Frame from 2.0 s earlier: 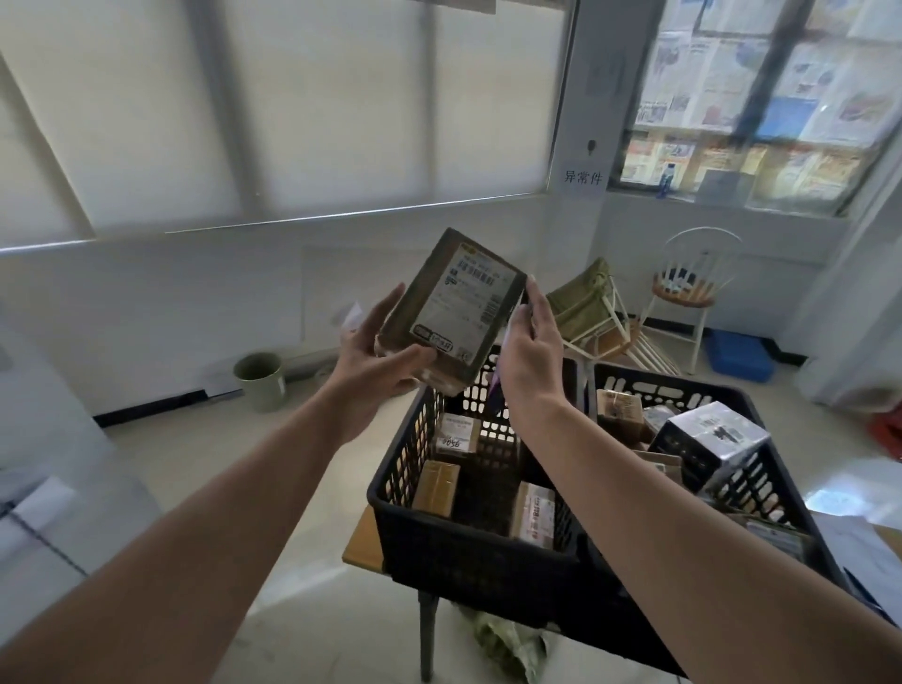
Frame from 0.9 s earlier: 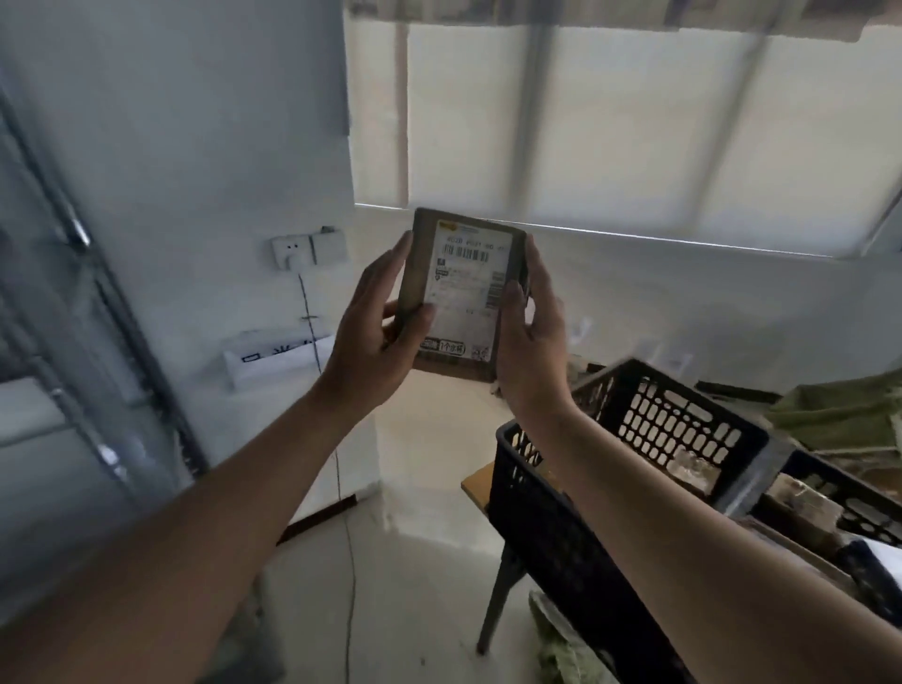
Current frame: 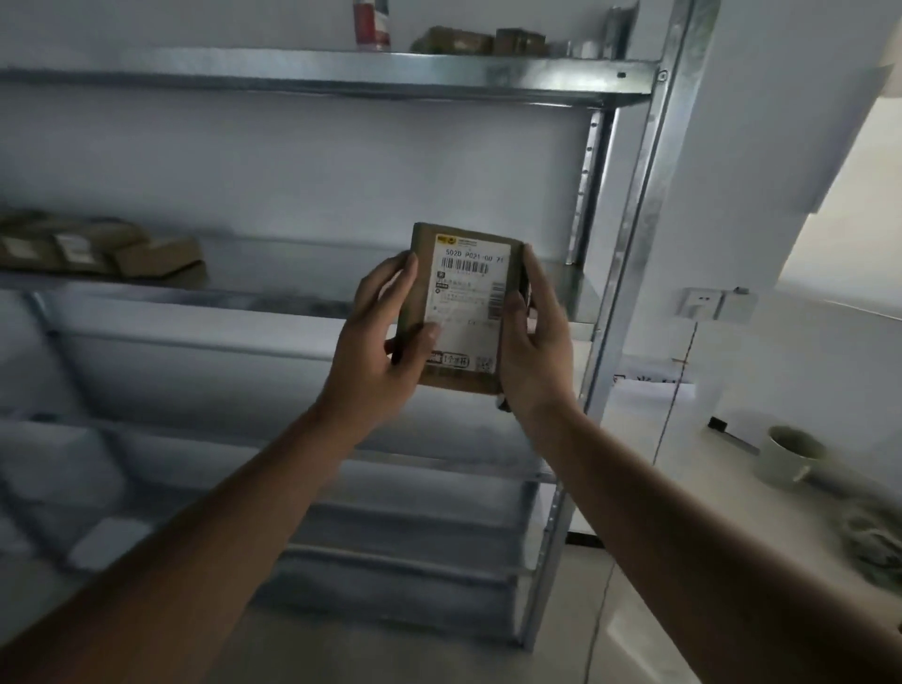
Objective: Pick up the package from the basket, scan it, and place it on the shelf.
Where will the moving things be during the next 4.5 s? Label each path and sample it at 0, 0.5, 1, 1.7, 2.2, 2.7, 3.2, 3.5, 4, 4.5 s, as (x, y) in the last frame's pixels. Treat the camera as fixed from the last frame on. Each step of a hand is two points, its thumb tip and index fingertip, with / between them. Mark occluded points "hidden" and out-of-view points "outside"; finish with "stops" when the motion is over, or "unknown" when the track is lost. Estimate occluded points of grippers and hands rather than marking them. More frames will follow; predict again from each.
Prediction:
cardboard box with yellow-logo shipping label: (462, 307) (248, 270) (213, 228) (190, 236) (204, 252) (194, 249) (186, 243) (186, 243) hidden hidden
black handheld scanner: (513, 346) (295, 313) (255, 260) (219, 257) (240, 261) (241, 245) (259, 229) (312, 250) (503, 356) (831, 525)
left hand: (429, 321)/(408, 257) (209, 278)/(178, 224) (182, 232)/(164, 195) (161, 227)/(170, 201) (173, 225)/(187, 211) (178, 220)/(191, 214) (225, 232)/(240, 212) (278, 254)/(299, 227) (464, 349)/(489, 322) (766, 486)/(798, 456)
right hand: (516, 291)/(533, 247) (291, 252)/(299, 216) (248, 212)/(249, 187) (220, 221)/(203, 209) (227, 225)/(237, 218) (228, 216)/(242, 202) (251, 235)/(265, 217) (303, 260)/(315, 238) (485, 367)/(508, 338) (797, 523)/(842, 498)

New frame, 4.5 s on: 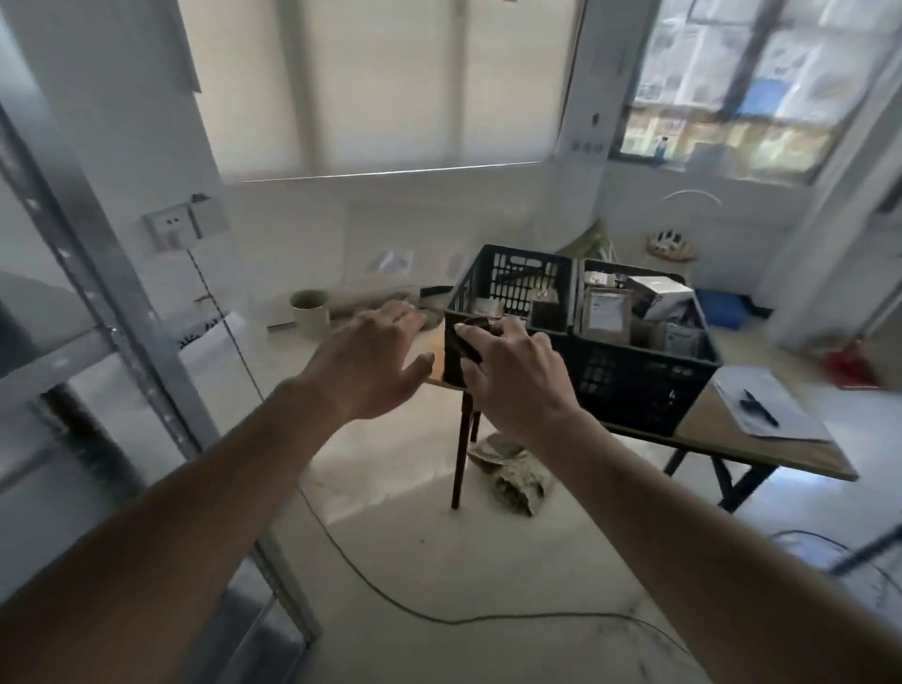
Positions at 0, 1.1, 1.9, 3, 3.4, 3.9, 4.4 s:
small yellow-taped box with handwritten label: hidden (508, 293) (485, 327) (512, 277) (514, 253) (509, 239) (501, 227)
black handheld scanner: (472, 343) (535, 287) (515, 314) (533, 286) (544, 272) (552, 260) (532, 243)
left hand: (434, 352)/(422, 313) (517, 297)/(506, 294) (494, 337)/(492, 318) (506, 288)/(515, 254) (505, 265)/(517, 227) (498, 247)/(511, 212) (492, 237)/(500, 201)
right hand: (463, 359)/(460, 321) (534, 288)/(533, 278) (513, 312)/(513, 308) (527, 284)/(524, 279) (541, 272)/(534, 269) (550, 263)/(540, 259) (530, 244)/(523, 238)

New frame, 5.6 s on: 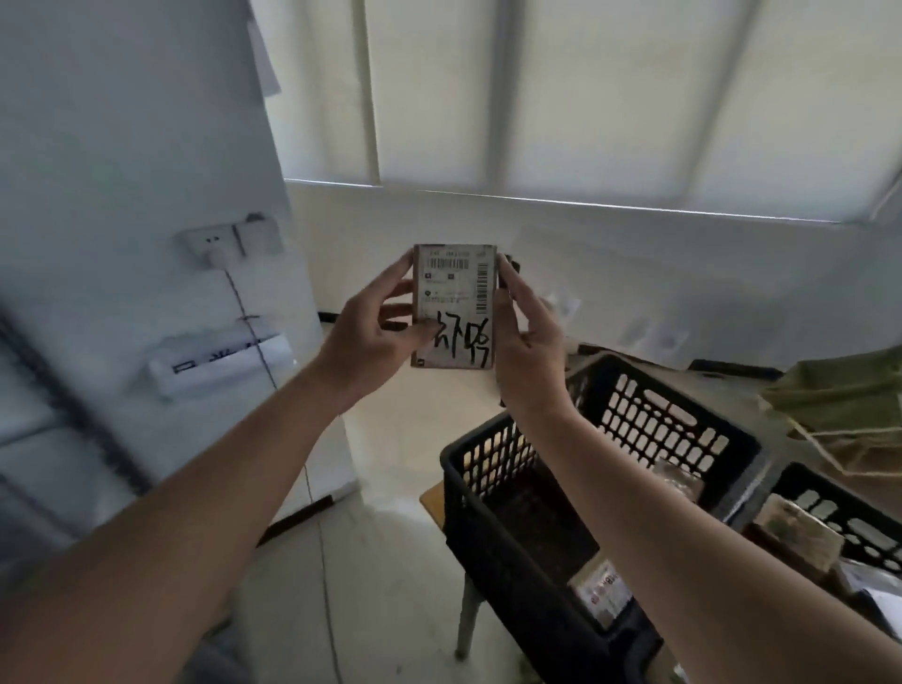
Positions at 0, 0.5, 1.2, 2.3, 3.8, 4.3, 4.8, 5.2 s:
small yellow-taped box with handwritten label: (454, 306) outside hidden hidden hidden hidden hidden hidden
black handheld scanner: (507, 282) (17, 357) hidden hidden hidden hidden hidden outside
left hand: (433, 322)/(416, 247) outside unknown
right hand: (498, 295)/(500, 261) outside unknown

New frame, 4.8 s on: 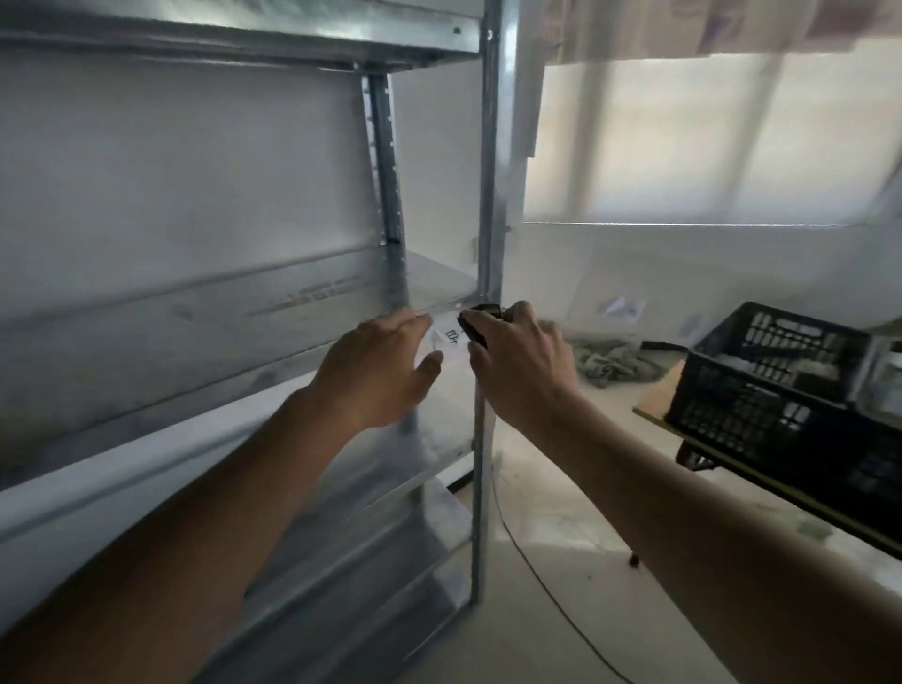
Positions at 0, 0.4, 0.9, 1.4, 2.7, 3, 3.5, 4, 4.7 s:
small square box marked 9500: hidden (739, 365) (739, 365) (739, 365) (746, 364) (762, 367) (773, 368) (784, 323) (801, 283)
black handheld scanner: (478, 323) (719, 348) (816, 336) (829, 331) (790, 363) (794, 361) (803, 355) (811, 328) (840, 296)
left hand: (441, 347)/(428, 312) (685, 351)/(668, 321) (778, 326)/(768, 313) (788, 325)/(786, 316) (750, 374)/(740, 358) (767, 380)/(745, 353) (768, 374)/(773, 351) (775, 332)/(777, 308) (785, 297)/(793, 265)
right hand: (471, 341)/(466, 307) (716, 364)/(710, 333) (810, 341)/(814, 324) (822, 333)/(826, 324) (786, 360)/(786, 359) (790, 356)/(791, 357) (806, 350)/(799, 352) (814, 324)/(803, 323) (847, 293)/(833, 292)

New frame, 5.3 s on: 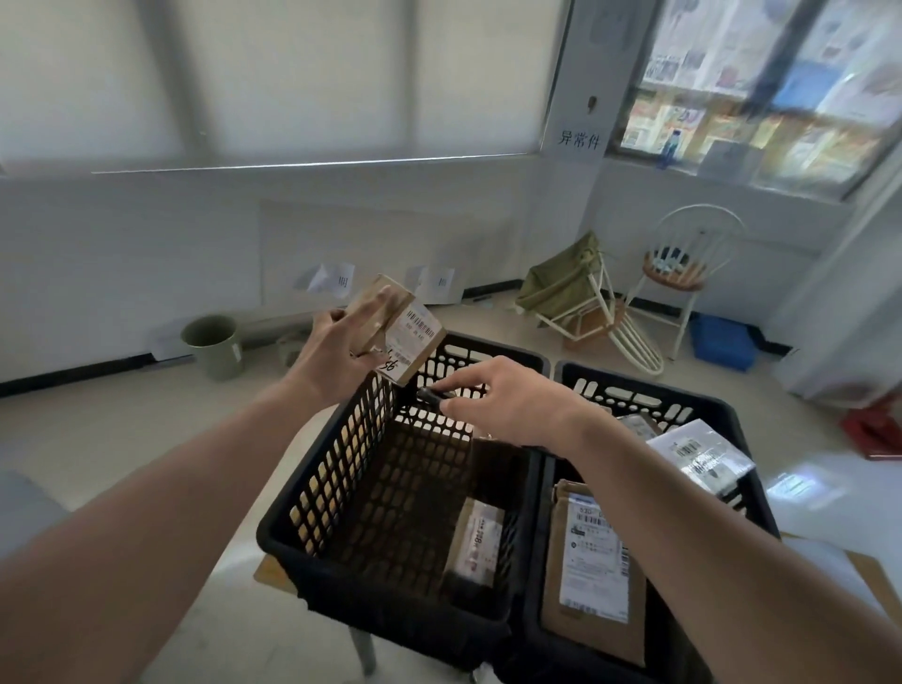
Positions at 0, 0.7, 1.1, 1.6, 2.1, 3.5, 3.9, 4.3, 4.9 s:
small square box marked 9500: (396, 330) (319, 294) (153, 326) hidden hidden hidden hidden hidden hidden
black handheld scanner: (437, 398) (397, 284) (281, 310) outside hidden hidden hidden hidden hidden
left hand: (381, 360)/(383, 292) (301, 329)/(266, 235) (143, 359)/(75, 259) unknown
right hand: (440, 393)/(428, 385) (388, 284)/(394, 233) (272, 299)/(258, 229) unknown

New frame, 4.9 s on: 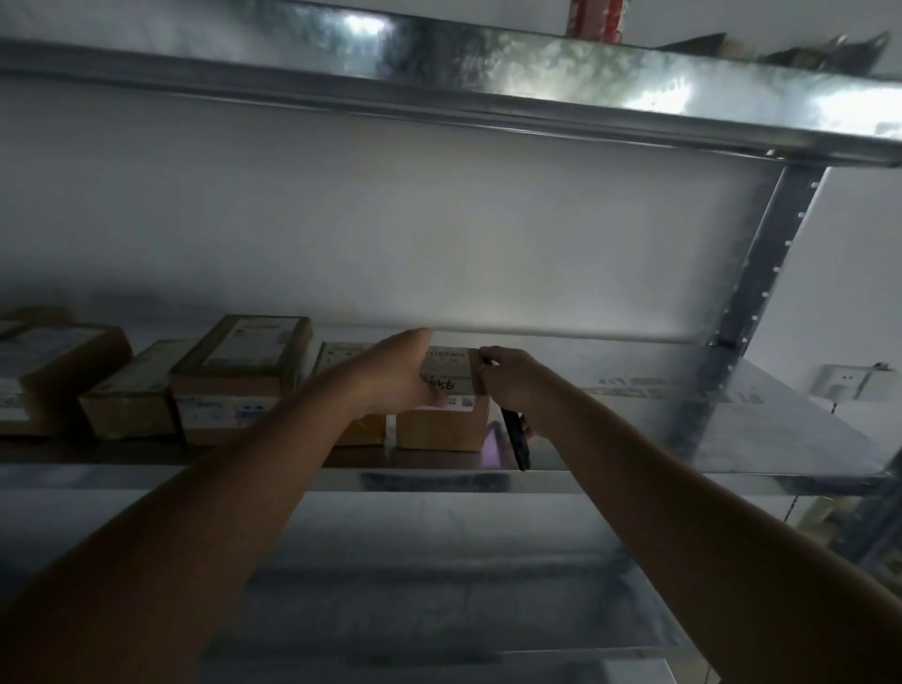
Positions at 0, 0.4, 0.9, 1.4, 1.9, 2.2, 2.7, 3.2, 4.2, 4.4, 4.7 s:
black handheld scanner: (512, 419) (516, 377) (715, 398) outside outside outside outside outside outside outside outside
left hand: (447, 403)/(440, 361) (457, 385)/(454, 337) (649, 439)/(645, 368) outside outside outside outside outside outside outside outside
right hand: (488, 370)/(471, 359) (508, 356)/(511, 320) (683, 422)/(699, 357) outside outside outside outside outside outside outside outside

